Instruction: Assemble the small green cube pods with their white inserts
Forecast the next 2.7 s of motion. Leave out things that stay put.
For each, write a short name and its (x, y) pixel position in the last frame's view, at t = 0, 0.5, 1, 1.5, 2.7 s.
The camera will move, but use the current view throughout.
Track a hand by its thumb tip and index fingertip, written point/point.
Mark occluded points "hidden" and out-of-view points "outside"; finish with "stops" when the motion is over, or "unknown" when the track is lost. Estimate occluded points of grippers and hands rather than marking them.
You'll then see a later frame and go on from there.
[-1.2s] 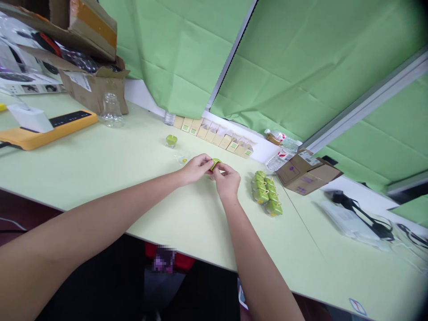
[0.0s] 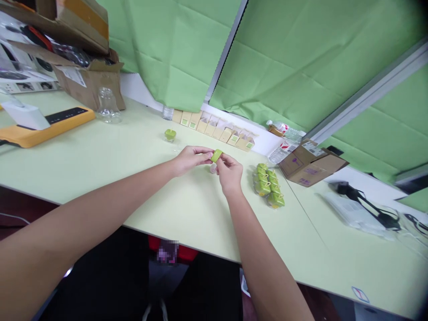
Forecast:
left hand: (214, 154)/(216, 153) (215, 155)/(213, 155) (207, 159)/(207, 159) (211, 156)/(211, 158) (213, 150)/(213, 152)

